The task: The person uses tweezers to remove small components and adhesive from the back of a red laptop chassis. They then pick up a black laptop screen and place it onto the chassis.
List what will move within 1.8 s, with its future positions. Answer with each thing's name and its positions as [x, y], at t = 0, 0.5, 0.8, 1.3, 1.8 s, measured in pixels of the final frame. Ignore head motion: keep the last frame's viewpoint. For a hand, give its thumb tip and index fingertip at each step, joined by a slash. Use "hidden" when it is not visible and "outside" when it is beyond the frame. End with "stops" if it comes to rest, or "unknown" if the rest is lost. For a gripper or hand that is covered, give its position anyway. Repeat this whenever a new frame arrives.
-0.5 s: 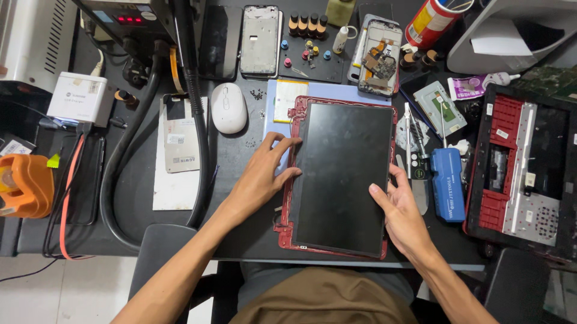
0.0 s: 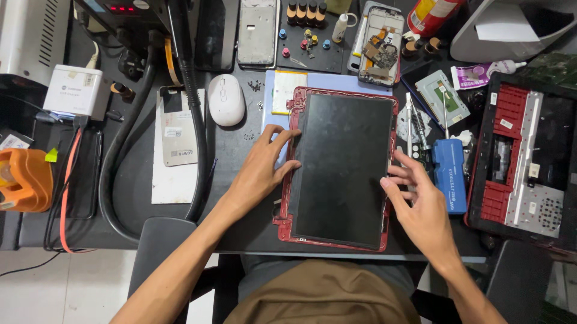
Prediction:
left hand: [299, 164]/[297, 131] [299, 167]/[296, 132] [298, 168]/[294, 132] [302, 168]/[296, 131] [293, 137]/[271, 111]
right hand: [385, 183]/[396, 155] [381, 193]/[403, 166] [373, 200]/[401, 169] [373, 198]/[401, 168] [385, 189]/[388, 176]

